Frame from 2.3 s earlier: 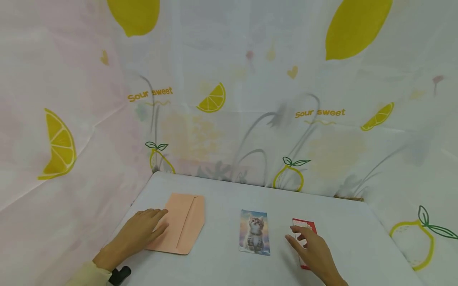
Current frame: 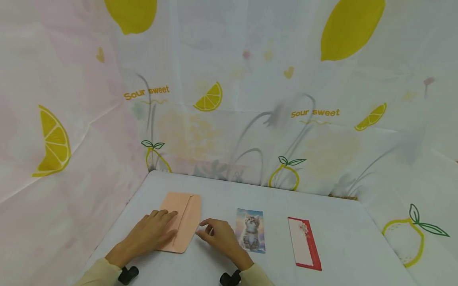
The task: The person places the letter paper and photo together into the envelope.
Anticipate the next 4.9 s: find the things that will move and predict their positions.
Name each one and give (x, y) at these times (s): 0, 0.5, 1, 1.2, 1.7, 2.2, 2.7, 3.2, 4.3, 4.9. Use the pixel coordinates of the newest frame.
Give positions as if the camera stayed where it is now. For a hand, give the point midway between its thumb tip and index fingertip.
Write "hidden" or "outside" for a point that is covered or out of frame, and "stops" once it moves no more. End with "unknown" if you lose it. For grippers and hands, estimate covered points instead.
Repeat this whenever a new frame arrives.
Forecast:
left hand: (172, 222) (174, 222) (177, 223) (177, 224) (179, 222) (179, 222) (180, 223) (180, 229) stops
right hand: (193, 230) (186, 230) stops

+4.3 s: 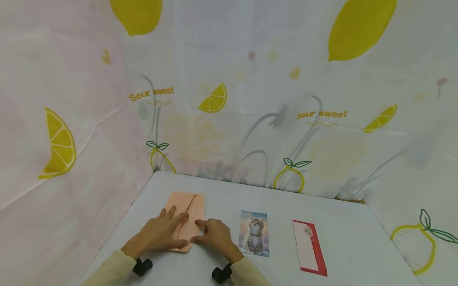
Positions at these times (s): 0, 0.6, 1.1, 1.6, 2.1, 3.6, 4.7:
right hand: (188, 231) (188, 231) (192, 232) (219, 233) (247, 233) (263, 237) (262, 234)

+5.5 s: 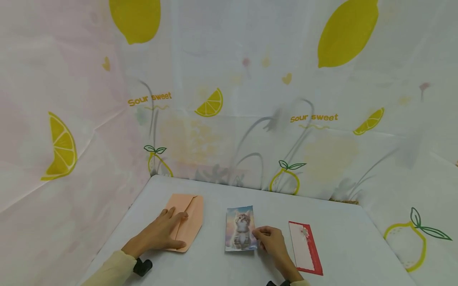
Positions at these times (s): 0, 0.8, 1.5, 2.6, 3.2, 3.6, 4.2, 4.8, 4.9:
kitten photo: (240, 229) (216, 228) (202, 222) (188, 222) stops
right hand: (249, 233) (226, 230) (210, 227) (191, 226) (185, 227) (201, 224) (282, 236) (305, 251) (306, 253)

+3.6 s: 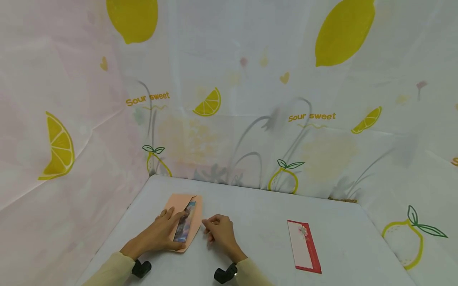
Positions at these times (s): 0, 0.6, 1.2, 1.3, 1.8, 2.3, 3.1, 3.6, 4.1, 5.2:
red-bordered letter paper: (304, 246) (304, 246) (303, 246) (304, 246) (304, 247) (303, 246) (289, 236) (278, 231) (270, 232) (248, 232)
right hand: (200, 223) (281, 235) (304, 250) (305, 251) (307, 259) (310, 255) (297, 242) (285, 235) (278, 235) (255, 235)

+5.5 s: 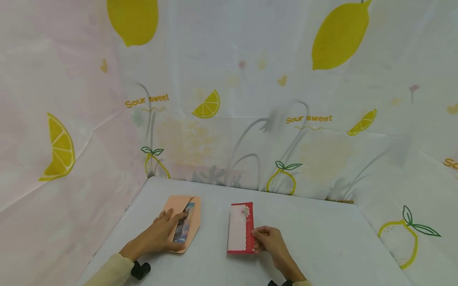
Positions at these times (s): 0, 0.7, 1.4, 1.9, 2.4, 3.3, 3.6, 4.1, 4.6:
red-bordered letter paper: (241, 229) (224, 226) (211, 225) (202, 224) (196, 222) (193, 222) (190, 222) (188, 222) (184, 224)
right hand: (247, 232) (230, 229) (217, 228) (208, 226) (202, 226) (197, 227) (190, 227) (183, 228) (176, 231)

